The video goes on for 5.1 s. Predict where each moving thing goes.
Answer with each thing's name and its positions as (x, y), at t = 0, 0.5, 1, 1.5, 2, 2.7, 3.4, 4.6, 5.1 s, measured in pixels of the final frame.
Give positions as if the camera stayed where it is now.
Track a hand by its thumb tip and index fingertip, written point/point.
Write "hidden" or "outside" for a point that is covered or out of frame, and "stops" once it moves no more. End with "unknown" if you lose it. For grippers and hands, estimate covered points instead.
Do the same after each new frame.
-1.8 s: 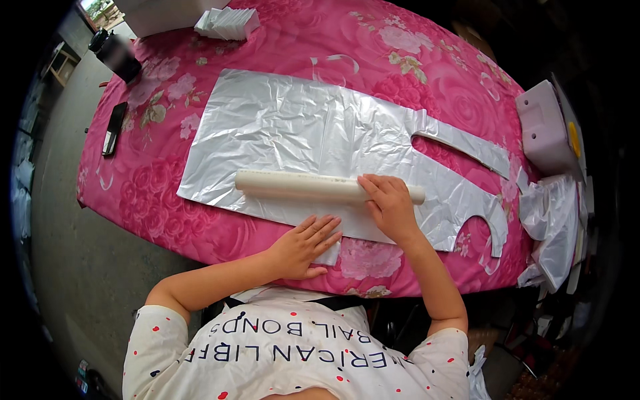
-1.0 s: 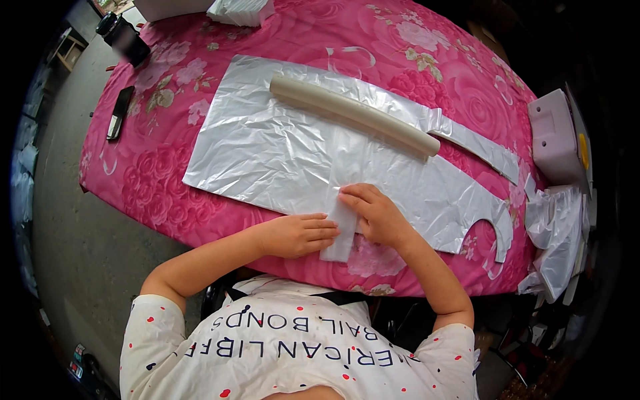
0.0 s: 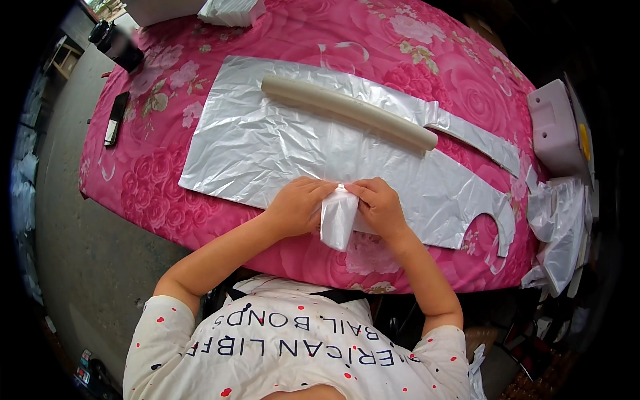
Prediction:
white plastic tube: (352, 108) (352, 108) (352, 108) (352, 108) (352, 108) (352, 108) (352, 108) (350, 111) (362, 153)
thin white plastic apron: (339, 213) (344, 154) (345, 160) (338, 199) (338, 166) (342, 177) (243, 251) (312, 33) (312, 33)
left hand: (323, 205)/(334, 182) (340, 206)/(341, 168) (331, 184)/(341, 162) (318, 215)/(334, 194) (327, 174)/(311, 142) (356, 208)/(341, 148) (238, 272)/(251, 272) (297, 63)/(295, 43) (362, 212)/(360, 157)
right hand: (355, 196)/(348, 187) (352, 175)/(359, 166) (366, 170)/(352, 155) (352, 201)/(347, 192) (350, 173)/(355, 182) (353, 189)/(362, 187) (228, 262)/(233, 219) (388, 158)/(393, 134) (383, 210)/(395, 182)

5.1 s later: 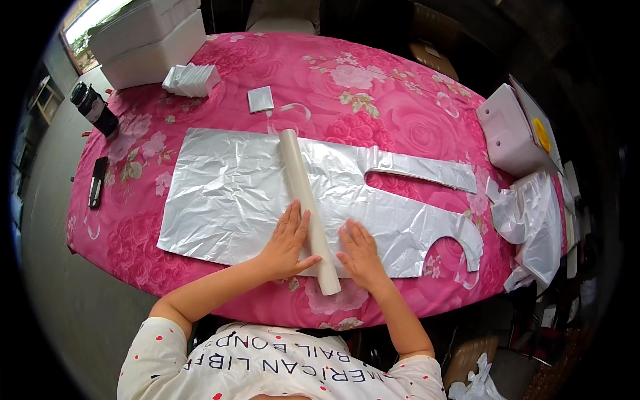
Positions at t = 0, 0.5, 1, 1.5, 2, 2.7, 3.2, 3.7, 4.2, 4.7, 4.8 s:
white plastic tube: (308, 208) (349, 226) (349, 229) (353, 232) (348, 232) (347, 235) (347, 235) (346, 237) (225, 221) (183, 209) (183, 212)
thin white plastic apron: (280, 195) (314, 203) (293, 205) (285, 195) (290, 201) (295, 202) (254, 196) (265, 202) (220, 205) (192, 187) (192, 191)
left hand: (318, 259)/(309, 212) (355, 277)/(365, 240) (249, 215)/(252, 214) (306, 229)/(317, 207) (336, 252)/(338, 219) (335, 251)/(338, 219) (250, 268)/(258, 242) (195, 239)/(198, 217) (150, 264)/(168, 242) (194, 276)/(169, 252) (197, 279)/(169, 255)
right hand: (339, 254)/(347, 228) (455, 232)/(459, 229) (311, 293)/(323, 273) (338, 305)/(355, 301) (348, 193)/(357, 211) (386, 124)/(376, 115) (250, 242)/(245, 206) (331, 274)/(326, 240) (233, 235)/(224, 216) (170, 202)/(166, 177) (173, 193)/(178, 164)

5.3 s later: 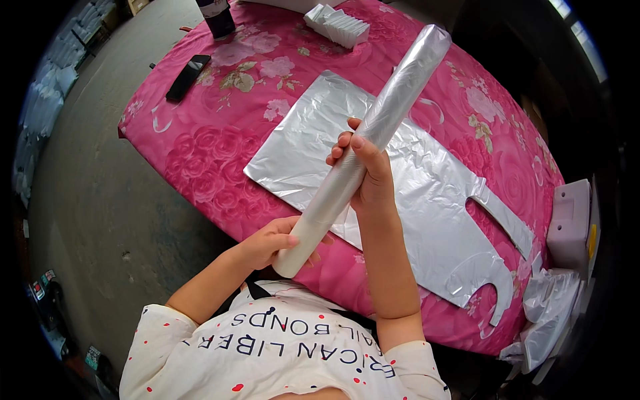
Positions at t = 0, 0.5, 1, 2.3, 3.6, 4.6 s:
white plastic tube: (362, 152) (390, 159) (388, 166) (319, 231) (346, 245) (384, 206)
thin white plastic apron: (375, 130) (403, 140) (404, 145) (348, 211) (391, 202) (388, 194)
left hand: (306, 246)/(320, 228) (345, 252)/(343, 231) (345, 262)/(350, 243) (294, 270)/(291, 262) (307, 243)/(316, 226) (347, 297)/(371, 258)
right hand: (357, 139)/(350, 121) (374, 200)/(366, 177) (363, 222)/(365, 199) (395, 169)/(398, 166) (435, 165)/(435, 170) (400, 228)/(402, 205)

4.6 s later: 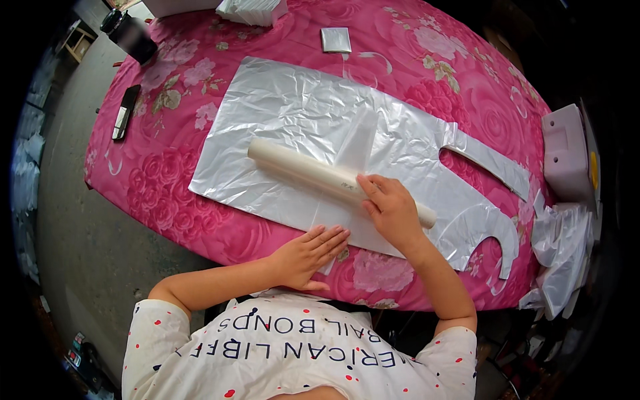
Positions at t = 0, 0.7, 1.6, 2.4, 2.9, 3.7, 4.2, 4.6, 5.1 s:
white plastic tube: (342, 183) (367, 129) (367, 129) (368, 130) (342, 189) (364, 136) stops
thin white plastic apron: (348, 168) (341, 196) (339, 201) (344, 197) (341, 206) (336, 222) (332, 235) (353, 179) (350, 175)
left hand: (329, 288)/(345, 241) (347, 216)/(344, 191) (337, 199)/(333, 197) (319, 280)/(336, 244) unknown
right hand: (367, 203)/(362, 177) (354, 193)/(365, 199) (352, 200)/(357, 197) (388, 155)/(395, 130) (376, 200)/(370, 172) (353, 234)/(336, 213) (348, 230)/(340, 216) (360, 199)/(358, 204) (356, 201)/(368, 183)

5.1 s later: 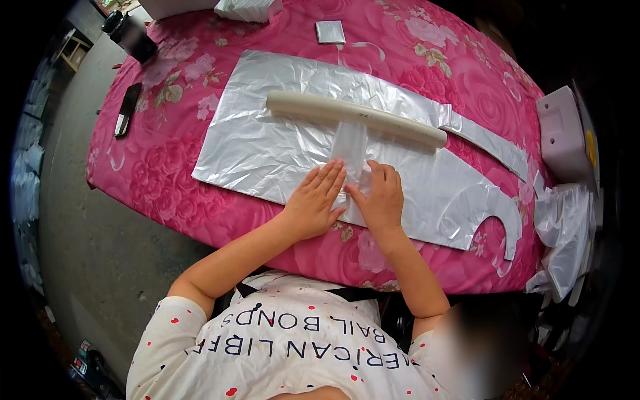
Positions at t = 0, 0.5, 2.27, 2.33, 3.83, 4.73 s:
thin white plastic apron: (349, 157) (349, 161) (346, 181) (346, 180) (296, 120) (344, 32)
left hand: (341, 208)/(343, 170) (326, 183)/(341, 159) (359, 207)/(345, 152) (359, 207)/(344, 152) (266, 232)/(258, 198) (289, 235)/(293, 210)
right hand: (356, 182)/(367, 163) (367, 176)/(354, 156) (351, 189)/(358, 188) (353, 193)/(361, 187) (316, 120)/(317, 119) (398, 145)/(401, 121)

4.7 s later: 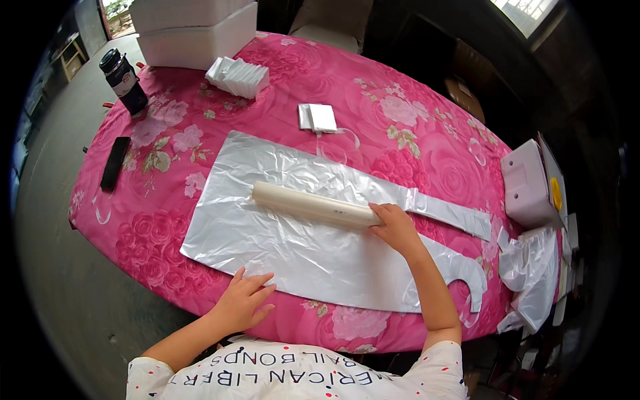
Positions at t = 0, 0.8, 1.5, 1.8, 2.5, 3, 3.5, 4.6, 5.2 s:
white plastic tube: (330, 209) (366, 260) (373, 262) (374, 262) (374, 259) (382, 265) stops
thin white plastic apron: (315, 240) (349, 235) (343, 232) (373, 250) (318, 229) (338, 239) (343, 232) (348, 214) (337, 222)
left hand: (271, 310)/(273, 289) (368, 296)/(373, 258) (375, 295)/(385, 265) (391, 297)/(395, 269) (243, 217)/(244, 217) (362, 271)/(373, 249) (363, 276)/(370, 252) (366, 276)/(373, 252) (362, 244)/(366, 220)
right hand: (367, 229)/(370, 206) (467, 289)/(481, 283) (468, 282)/(472, 278) (438, 283)/(443, 284) (349, 325)/(361, 323) (356, 329)/(366, 328) (381, 245)/(385, 259) (302, 168)/(303, 159) (329, 289)/(340, 250)

